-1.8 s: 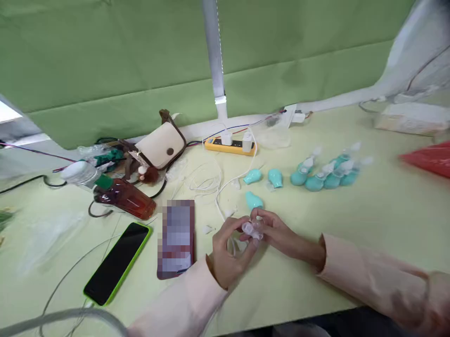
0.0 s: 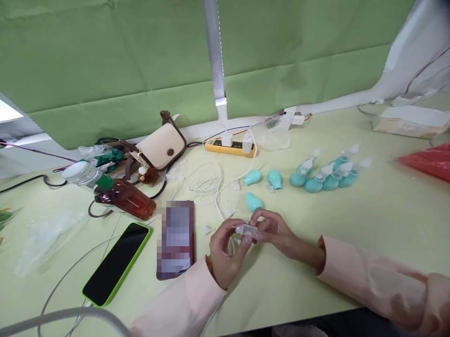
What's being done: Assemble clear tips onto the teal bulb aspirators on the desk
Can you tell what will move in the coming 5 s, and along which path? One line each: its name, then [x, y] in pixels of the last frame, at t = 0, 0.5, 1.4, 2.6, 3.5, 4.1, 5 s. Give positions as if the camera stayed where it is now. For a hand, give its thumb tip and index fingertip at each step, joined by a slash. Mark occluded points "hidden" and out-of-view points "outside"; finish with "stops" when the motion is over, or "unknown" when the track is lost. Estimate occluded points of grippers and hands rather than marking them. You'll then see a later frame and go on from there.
teal rubber bulb: [253, 202] [253, 202] [253, 202] [253, 202] [253, 202] [269, 216] [267, 225]
clear plastic connector: [246, 230] [239, 227] [238, 225] [245, 230] [237, 220] [240, 223] [244, 226]
white cone tip: [257, 235] [250, 228] [254, 224] stops
left hand: [251, 239]/[246, 227] [246, 233]/[243, 226] [231, 219]/[242, 217] [253, 234]/[248, 218] [235, 220]/[231, 212] [241, 225]/[240, 218] [241, 224]/[239, 218]
right hand: [255, 237]/[254, 228] [255, 237]/[252, 220] [255, 228]/[254, 224] [262, 230]/[259, 220] [253, 208]/[252, 194] [276, 228]/[263, 210] [259, 235]/[257, 221]

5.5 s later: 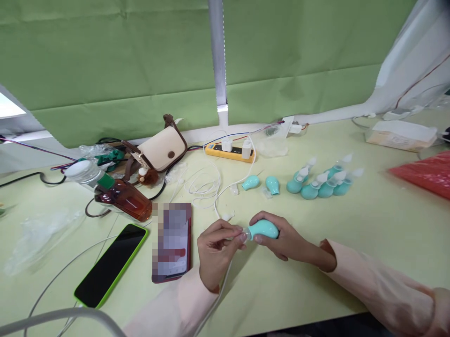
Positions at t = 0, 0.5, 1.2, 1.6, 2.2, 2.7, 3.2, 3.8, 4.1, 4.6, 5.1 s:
teal rubber bulb: [264, 229] [269, 250] [264, 249] [264, 241] [229, 240] [240, 250] [243, 254] [243, 254] [278, 226] [298, 196] [301, 198]
clear plastic connector: [245, 234] [243, 246] [242, 245] [237, 239] [236, 226] [252, 239] [252, 244] [253, 243] [289, 208] [301, 187] [303, 188]
white cone tip: [254, 230] [254, 230] [254, 230] [255, 227] [256, 223] [263, 231] [263, 238] [261, 235] [296, 200] [305, 180] [313, 184]
left hand: [245, 237]/[245, 232] [239, 230]/[235, 255] [236, 237]/[232, 255] [254, 243]/[249, 235] [244, 233]/[242, 230] [258, 248]/[259, 241] [258, 251]/[260, 242] [263, 252]/[267, 247] [262, 253]/[256, 223] [248, 241]/[256, 243] [230, 231]/[235, 212]
right hand: [253, 236]/[252, 229] [257, 258]/[256, 242] [252, 256]/[255, 240] [261, 247]/[260, 228] [256, 228]/[254, 222] [266, 241]/[256, 228] [268, 249]/[256, 238] [262, 243]/[255, 239] [293, 195]/[293, 199] [302, 180]/[302, 182] [301, 178]/[304, 177]

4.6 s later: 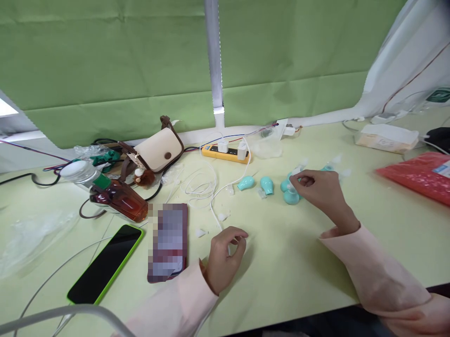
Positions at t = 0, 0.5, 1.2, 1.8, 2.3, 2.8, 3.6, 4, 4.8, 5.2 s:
clear plastic connector: [261, 193] [261, 193] [260, 196] [259, 199] [244, 217] [246, 215] stops
white cone tip: [222, 217] hidden hidden hidden hidden hidden [240, 220] stops
left hand: [243, 239]/[250, 240] [225, 230]/[230, 212] [223, 230]/[233, 217] [233, 229]/[235, 225] [224, 222]/[234, 215] [217, 217]/[226, 206] [245, 222]/[244, 220] [244, 221]/[244, 217] [245, 226]/[241, 220] [245, 225]/[244, 218]
right hand: [294, 179]/[294, 182] [293, 178]/[296, 177] [254, 208]/[249, 191] [260, 207]/[253, 206] [247, 215]/[245, 215] [250, 212]/[250, 213] [251, 215]/[256, 220] [250, 219]/[253, 222] [250, 224]/[251, 216] [249, 222]/[251, 216]

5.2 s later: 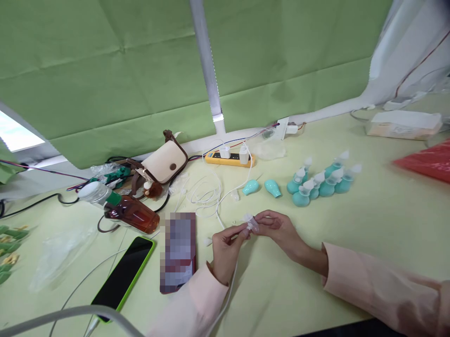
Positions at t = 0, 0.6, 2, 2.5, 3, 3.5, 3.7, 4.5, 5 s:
teal rubber bulb: [273, 188] [273, 188] [273, 188] [273, 188] [273, 188] [273, 188] [271, 189] [266, 204] [257, 241]
clear plastic connector: [251, 222] [250, 225] [248, 228] [244, 227] [233, 223] [235, 224] [239, 225] [235, 226] [240, 237]
white cone tip: [248, 228] [249, 230] [255, 237] [252, 235] [246, 219] stops
left hand: [250, 232]/[249, 225] [250, 233]/[248, 229] [249, 231]/[255, 223] [247, 228]/[249, 223] [240, 224]/[235, 214] [241, 224]/[235, 214] [246, 230]/[237, 216] [239, 226]/[237, 221] [238, 228]/[232, 238]
right hand: [254, 229]/[256, 222] [254, 233]/[252, 224] [255, 237]/[252, 232] [255, 238]/[247, 227] [255, 226]/[245, 205] [259, 212]/[259, 197] [267, 203]/[266, 202] [266, 209]/[262, 194] [260, 250]/[248, 233]

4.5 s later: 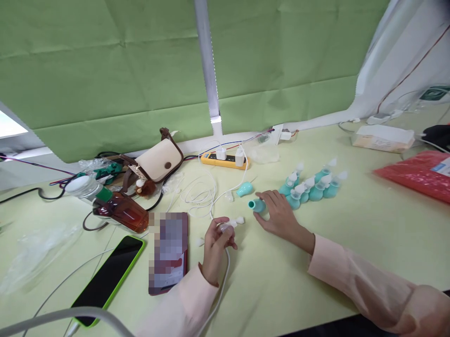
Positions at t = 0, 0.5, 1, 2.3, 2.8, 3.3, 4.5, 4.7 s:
teal rubber bulb: [259, 205] [250, 240] [249, 248] [250, 252] [249, 260] [246, 235] [229, 243] [231, 246]
clear plastic connector: [229, 227] [233, 237] [233, 245] [234, 250] [237, 253] [231, 225] [243, 233] [245, 236]
white cone tip: [240, 220] [240, 220] [240, 220] [240, 220] [240, 220] hidden [250, 231] [252, 235]
left hand: [233, 226]/[230, 221] [231, 228]/[225, 238] [230, 234]/[226, 244] [226, 239]/[231, 249] [236, 246]/[234, 257] [242, 232]/[238, 229] [246, 239]/[246, 237] [249, 243]/[250, 240]
right hand: [259, 211]/[256, 196] [252, 250]/[241, 233] [245, 255]/[240, 243] [241, 261]/[240, 248] [240, 243]/[242, 258] [251, 233]/[245, 225] [254, 234]/[250, 227] [260, 240]/[254, 232]

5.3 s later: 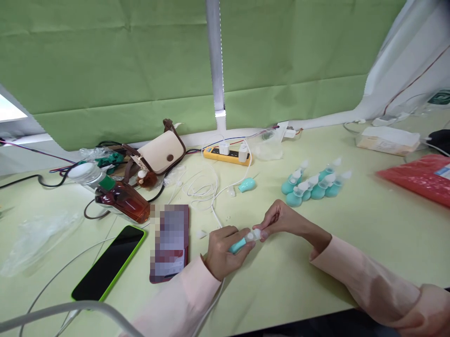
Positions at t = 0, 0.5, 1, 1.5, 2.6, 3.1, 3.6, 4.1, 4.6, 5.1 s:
teal rubber bulb: [238, 245] [228, 235] [228, 235] [231, 236] [279, 192] stops
clear plastic connector: [250, 237] [247, 231] [243, 225] [247, 228] hidden [280, 185] stops
white cone tip: [257, 234] [235, 259] [254, 220] [258, 226] hidden [282, 180] stops
clear plastic connector: [231, 192] [231, 192] [231, 192] [231, 192] [231, 192] [231, 192] [245, 197] [262, 203] [279, 206] [269, 242]
white cone tip: [202, 234] [202, 234] [202, 234] [202, 234] [202, 234] [202, 234] [202, 234] [218, 238] [237, 243] [260, 249]
left hand: [252, 243]/[256, 233] [244, 228]/[248, 233] [234, 221]/[235, 222] [250, 236]/[251, 231] [229, 223]/[233, 210] [240, 233]/[243, 220] [232, 233]/[236, 228] [212, 226]/[218, 219] [220, 236]/[219, 230] [263, 259]/[263, 256]
right hand: [264, 236]/[259, 231] [236, 263]/[240, 261] [253, 232]/[247, 218] [258, 233]/[252, 230] [281, 179]/[281, 172] [238, 210]/[228, 198] [237, 206]/[230, 208] [261, 208]/[256, 200] [271, 212]/[274, 198] [266, 248]/[266, 231]

